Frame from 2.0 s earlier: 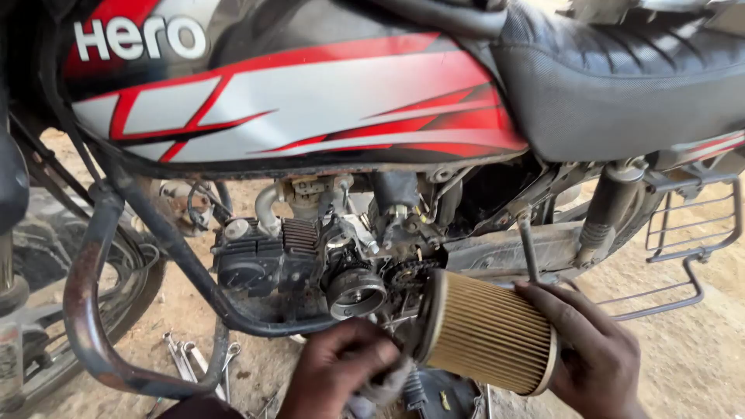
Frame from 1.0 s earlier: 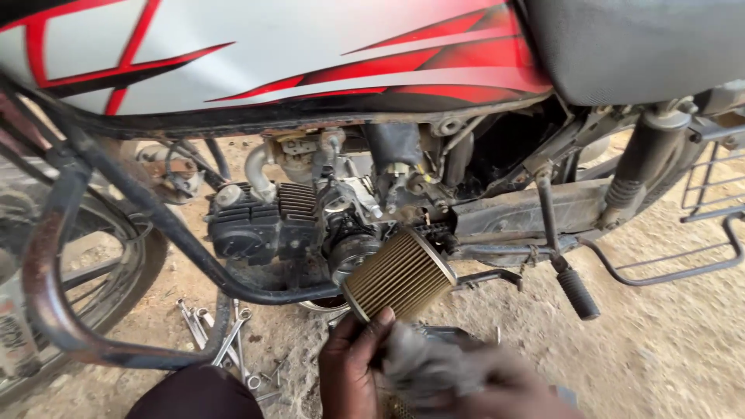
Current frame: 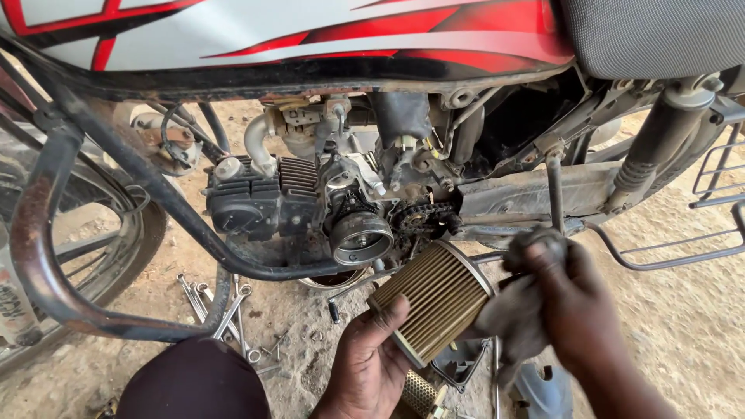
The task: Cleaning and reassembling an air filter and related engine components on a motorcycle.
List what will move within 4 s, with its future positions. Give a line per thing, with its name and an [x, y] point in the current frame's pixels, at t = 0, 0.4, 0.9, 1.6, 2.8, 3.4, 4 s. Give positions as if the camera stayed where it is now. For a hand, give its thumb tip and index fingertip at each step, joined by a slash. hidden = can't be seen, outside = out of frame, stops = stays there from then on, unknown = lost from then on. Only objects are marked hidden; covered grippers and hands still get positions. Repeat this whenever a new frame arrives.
yellow pleated cylindrical air filter: [432, 301] [429, 301] [436, 270] [457, 291] [430, 292] [419, 300] [435, 298]
dirty grey cloth rag: [521, 303] [541, 258] [461, 285] [407, 329] [570, 265] [424, 246] [460, 246]
left hand: [395, 303]/[416, 299] [414, 313]/[423, 298] [458, 366]/[455, 339] [451, 382]/[438, 369] [446, 343]/[444, 343] [442, 348]/[446, 340] [438, 347]/[442, 332]
right hand: [535, 248]/[531, 238] [604, 248]/[558, 221] [437, 305]/[423, 277] [466, 283]/[463, 249] [632, 233]/[595, 220] [465, 282]/[452, 259] [473, 270]/[469, 222]

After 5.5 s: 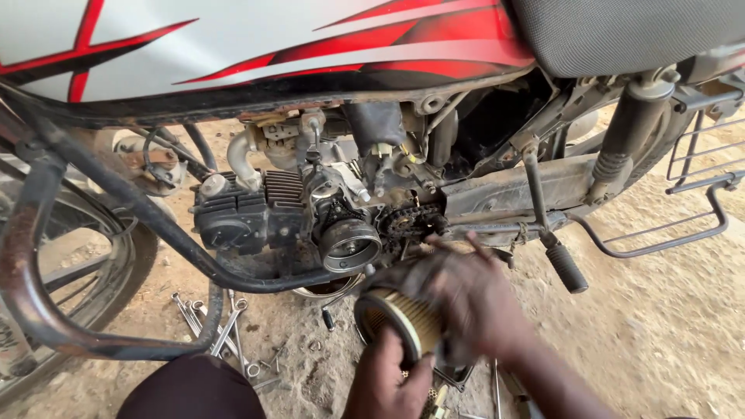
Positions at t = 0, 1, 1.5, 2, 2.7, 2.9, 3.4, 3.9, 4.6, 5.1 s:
yellow pleated cylindrical air filter: [405, 320] [415, 303] [426, 276] [399, 312] [471, 353] [422, 312] [464, 343] [460, 312] [412, 302] [454, 341]
dirty grey cloth rag: [407, 279] [533, 286] [376, 304] [432, 295] [523, 313] [493, 298] [510, 290] [411, 334] [391, 350] [420, 389]
left hand: [432, 363]/[425, 327] [421, 355]/[420, 319] [416, 366]/[425, 324] [420, 371]/[425, 340] [456, 414]/[466, 364] [409, 345]/[410, 319] [435, 381]/[447, 342] [374, 336]/[441, 308] [372, 309]/[383, 320] [402, 354]/[418, 346]
right hand: [425, 316]/[410, 279] [565, 227]/[553, 229] [406, 348]/[389, 313] [472, 332]/[453, 299] [500, 267]/[504, 271] [489, 273]/[481, 242] [503, 288]/[503, 287] [443, 350]/[430, 316] [485, 279]/[480, 254] [487, 332]/[468, 317]

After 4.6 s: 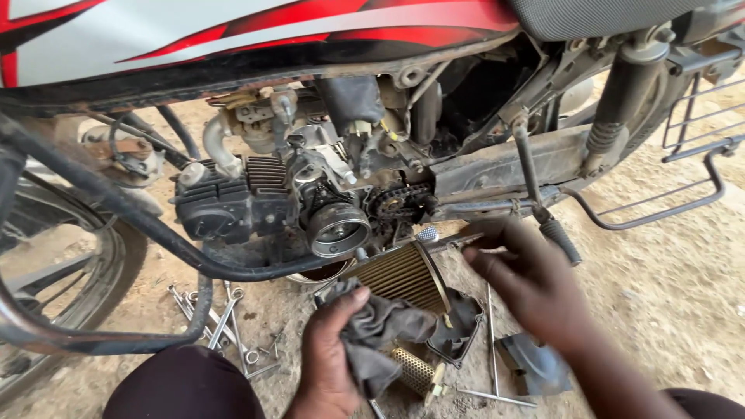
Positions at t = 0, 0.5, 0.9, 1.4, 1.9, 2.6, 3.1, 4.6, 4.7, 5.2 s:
yellow pleated cylindrical air filter: [398, 283] [443, 320] [714, 185] [614, 179] [508, 208] [488, 250] [467, 294] [521, 214] [501, 202] [477, 204]
dirty grey cloth rag: [378, 332] [407, 369] [392, 356] [402, 358] [398, 361] [391, 355] [388, 333] [368, 334] [372, 336] [385, 347]
left hand: [357, 292]/[371, 303] [387, 335]/[405, 327] [391, 327]/[408, 305] [401, 339]/[416, 322] [399, 336]/[413, 323] [388, 292]/[402, 302] [386, 302]/[387, 272] [383, 297]/[381, 302] [382, 299]/[380, 305] [389, 295]/[393, 317]
right hand: [471, 256]/[466, 231] [477, 309]/[458, 295] [687, 181]/[649, 186] [566, 188]/[553, 181] [521, 236]/[517, 220] [518, 218]/[508, 206] [480, 297]/[459, 250] [524, 209]/[516, 207] [515, 226]/[508, 219] [514, 217]/[501, 210]

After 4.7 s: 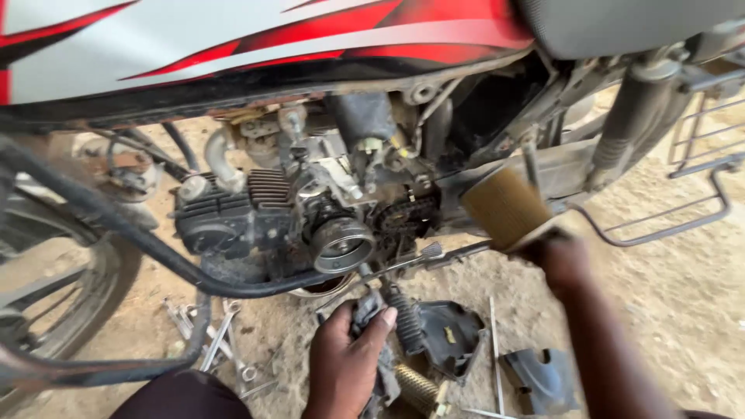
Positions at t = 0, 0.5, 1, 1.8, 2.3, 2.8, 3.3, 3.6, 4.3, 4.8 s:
yellow pleated cylindrical air filter: [508, 209] [484, 211] [400, 290] [568, 227] [528, 182] [534, 208] [537, 186] [530, 210] [462, 286] [470, 303]
dirty grey cloth rag: [377, 349] [390, 361] [391, 374] [420, 358] [411, 361] [412, 374] [410, 376] [411, 374] [399, 376] [406, 375]
left hand: [389, 310]/[385, 316] [396, 306]/[399, 328] [386, 308]/[394, 311] [438, 342]/[436, 325] [423, 338]/[423, 322] [426, 329]/[426, 323] [414, 329]/[414, 321] [417, 323]/[417, 319] [379, 303]/[421, 331] [397, 321]/[406, 295]
right hand: [523, 234]/[514, 227] [522, 226]/[509, 218] [477, 230]/[470, 216] [553, 225]/[536, 213] [546, 206]/[542, 196] [520, 223]/[511, 202] [528, 209]/[515, 201] [526, 213]/[514, 199] [486, 243]/[476, 233] [486, 282]/[460, 245]

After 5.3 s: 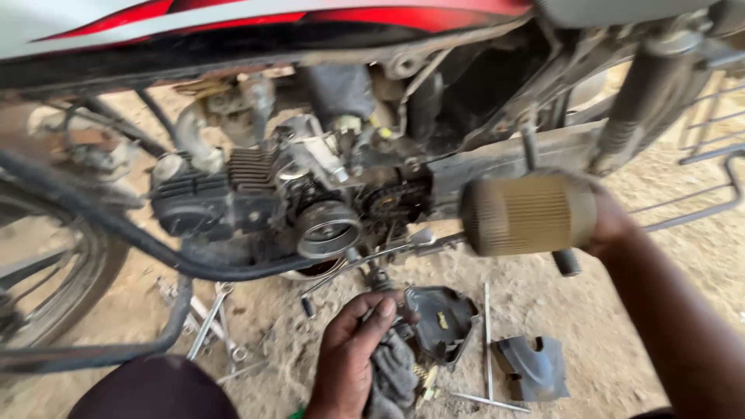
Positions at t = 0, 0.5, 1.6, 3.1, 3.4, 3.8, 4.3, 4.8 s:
yellow pleated cylindrical air filter: [529, 215] [512, 197] [504, 213] [516, 214] [530, 190] [502, 207] [523, 206] [482, 209]
dirty grey cloth rag: [392, 372] [386, 376] [390, 370] [382, 364] [382, 365] [378, 365] [382, 365] [387, 366]
left hand: [381, 303]/[397, 297] [382, 304]/[399, 300] [385, 306]/[406, 308] [367, 299]/[381, 295] [367, 296]/[384, 294] [366, 296]/[387, 293] [368, 291]/[393, 293] [370, 288]/[398, 305]
right hand: [523, 209]/[510, 194] [536, 194]/[531, 181] [522, 211]/[515, 189] [513, 206]/[504, 196] [528, 203]/[521, 191] [520, 208]/[507, 193] [526, 209]/[517, 202] [513, 215]/[503, 191]

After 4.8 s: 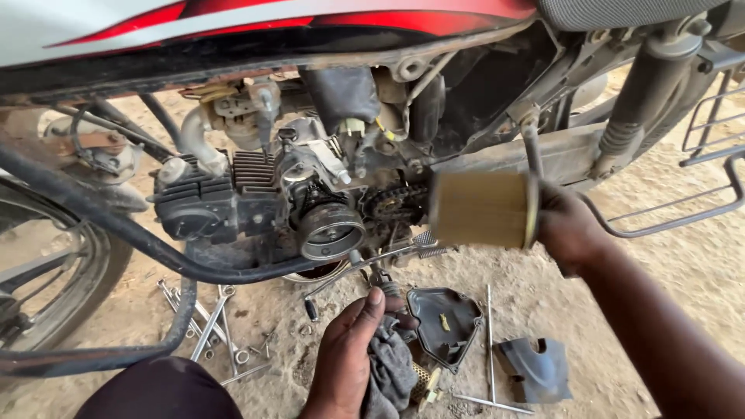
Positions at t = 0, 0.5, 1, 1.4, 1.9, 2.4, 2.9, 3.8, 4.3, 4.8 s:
yellow pleated cylindrical air filter: [483, 209] [419, 307] [507, 190] [511, 204] [519, 209] [537, 211] [514, 202] [442, 265] [414, 311] [731, 141]
dirty grey cloth rag: [390, 368] [376, 381] [376, 357] [383, 365] [378, 362] [383, 364] [381, 364] [384, 371] [291, 322] [382, 343]
left hand: [373, 290]/[400, 306] [360, 306]/[372, 298] [346, 282]/[383, 295] [346, 285]/[385, 299] [347, 282]/[389, 297] [347, 285]/[385, 305] [345, 288]/[387, 309] [369, 296]/[384, 298] [427, 363]/[362, 283] [425, 345]/[374, 305]
right hand: [514, 216]/[504, 192] [452, 313]/[428, 291] [520, 221]/[515, 229] [507, 228]/[502, 255] [506, 234]/[505, 248] [515, 236]/[508, 250] [518, 234]/[507, 260] [471, 303]/[469, 289] [448, 290]/[444, 295] [672, 167]/[657, 170]

